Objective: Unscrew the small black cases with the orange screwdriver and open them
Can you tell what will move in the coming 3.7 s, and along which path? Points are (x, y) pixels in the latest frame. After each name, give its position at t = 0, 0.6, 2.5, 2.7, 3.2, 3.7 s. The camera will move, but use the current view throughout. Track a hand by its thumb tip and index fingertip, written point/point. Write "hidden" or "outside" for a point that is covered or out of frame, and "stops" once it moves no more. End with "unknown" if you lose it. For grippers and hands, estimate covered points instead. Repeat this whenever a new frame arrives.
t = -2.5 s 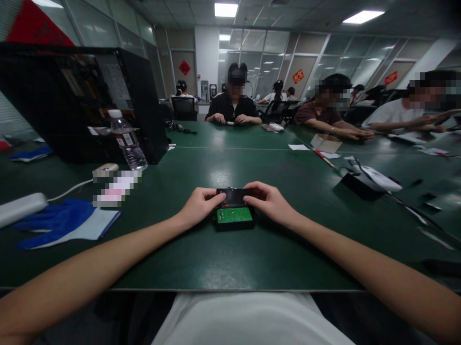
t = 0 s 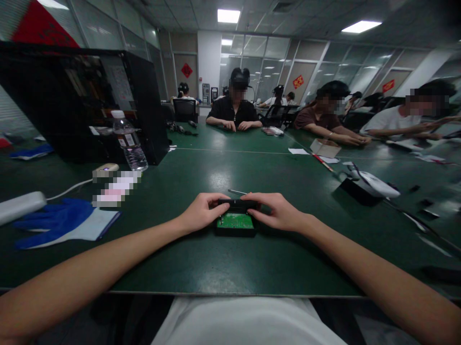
black case with green circuit board: (235, 224) (232, 224) (400, 222) (399, 218) (398, 223) (400, 224)
flat black case lid: (236, 205) (221, 182) hidden hidden hidden hidden
left hand: (231, 206)/(234, 206) (216, 182)/(216, 185) (241, 222)/(247, 220) (240, 222)/(246, 220) (239, 222)/(246, 223) (240, 223)/(246, 226)
right hand: (251, 213)/(239, 200) (234, 238)/(224, 207) (389, 206)/(391, 203) (398, 208)/(396, 205) (406, 218)/(405, 217) (395, 211)/(389, 209)

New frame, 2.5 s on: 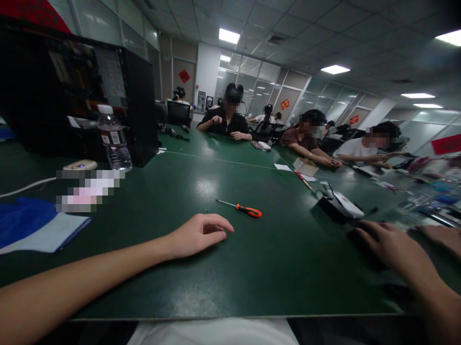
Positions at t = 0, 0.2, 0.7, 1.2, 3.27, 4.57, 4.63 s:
small closed black case: (333, 211) (333, 211) (333, 211) (333, 211) (330, 207) (228, 234) (228, 235)
orange and black screwdriver: (243, 209) (243, 209) (243, 209) (243, 209) (243, 209) (249, 194) (250, 191)
left hand: (227, 235)/(234, 234) (227, 236)/(233, 234) (226, 236)/(232, 237) (227, 237)/(232, 240) (225, 240)/(232, 242) (223, 243)/(235, 224) (222, 243)/(235, 225)
right hand: (357, 225)/(358, 222) (364, 228)/(362, 224) (370, 237)/(369, 235) (361, 230)/(357, 228) (326, 200)/(333, 207) (251, 198)/(249, 194) (254, 194)/(252, 189)

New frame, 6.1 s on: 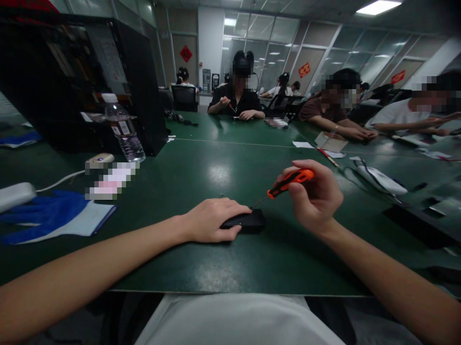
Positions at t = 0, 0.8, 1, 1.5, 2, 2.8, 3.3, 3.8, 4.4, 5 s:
orange and black screwdriver: (282, 186) (283, 187) (290, 187) (284, 180) (280, 199) (274, 173) (277, 176) (276, 170) (275, 173) (276, 177)
right hand: (286, 184)/(291, 163) (284, 190)/(292, 168) (293, 187)/(304, 164) (280, 184)/(294, 156) (268, 203)/(295, 186) (264, 188)/(284, 143) (261, 195)/(283, 148) (263, 178)/(283, 145) (264, 192)/(282, 145) (263, 198)/(284, 154)

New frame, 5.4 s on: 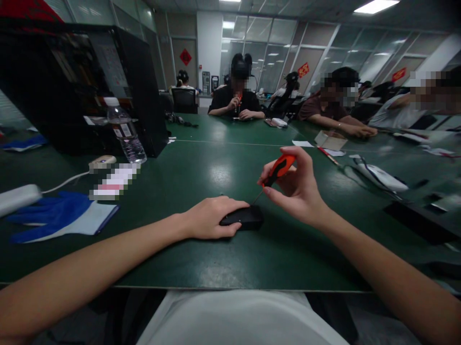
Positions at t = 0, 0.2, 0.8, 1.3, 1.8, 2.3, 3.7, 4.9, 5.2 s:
orange and black screwdriver: (272, 176) (275, 171) (274, 167) (274, 171) (273, 169) (275, 172) (274, 169) (272, 181) (271, 179)
left hand: (239, 225)/(251, 206) (239, 225)/(250, 206) (239, 225)/(251, 206) (239, 225)/(251, 207) (240, 226)/(254, 213) (238, 223)/(247, 220) (234, 225)/(240, 223) stops
right hand: (263, 192)/(278, 151) (260, 192)/(280, 150) (261, 190)/(279, 146) (263, 187)/(279, 146) (265, 186)/(279, 144) (265, 188)/(280, 146) (260, 187)/(281, 142) (260, 198)/(285, 153) (259, 198)/(284, 152)

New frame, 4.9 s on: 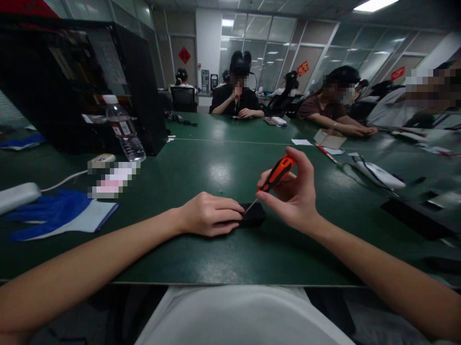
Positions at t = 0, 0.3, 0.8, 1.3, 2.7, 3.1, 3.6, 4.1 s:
orange and black screwdriver: (271, 180) (270, 179) (268, 192) (254, 185) (251, 186) (253, 184) (258, 186) (261, 183)
left hand: (236, 226)/(241, 223) (236, 226)/(241, 222) (236, 226)/(242, 223) (236, 226)/(242, 223) (242, 222)/(249, 218) stops
right hand: (259, 198)/(283, 153) (258, 197)/(282, 152) (256, 211)/(282, 169) (247, 204)/(249, 154) (249, 207)/(242, 174) (252, 207)/(244, 174) (252, 209)/(254, 182) (254, 204)/(256, 179)

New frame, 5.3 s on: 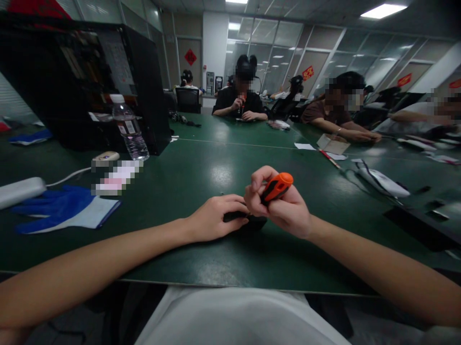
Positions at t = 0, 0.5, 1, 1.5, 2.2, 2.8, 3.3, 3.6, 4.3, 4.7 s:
orange and black screwdriver: (272, 193) (273, 188) (262, 198) (274, 193) (291, 208) (290, 213) (284, 196) (287, 210) (289, 222) (287, 221)
left hand: (247, 221)/(253, 219) (249, 219)/(256, 221) (241, 221)/(245, 228) (239, 220)/(244, 224) (248, 225)/(250, 209) (250, 226)/(251, 210) (249, 225)/(248, 210) stops
right hand: (261, 210)/(257, 190) (263, 211)/(258, 197) (239, 218)/(242, 220) (261, 203)/(265, 192) (287, 212)/(281, 217) (297, 213)/(294, 218) (278, 206)/(285, 211) (285, 216)/(293, 224) (299, 224)/(293, 227) (290, 221)/(293, 222)

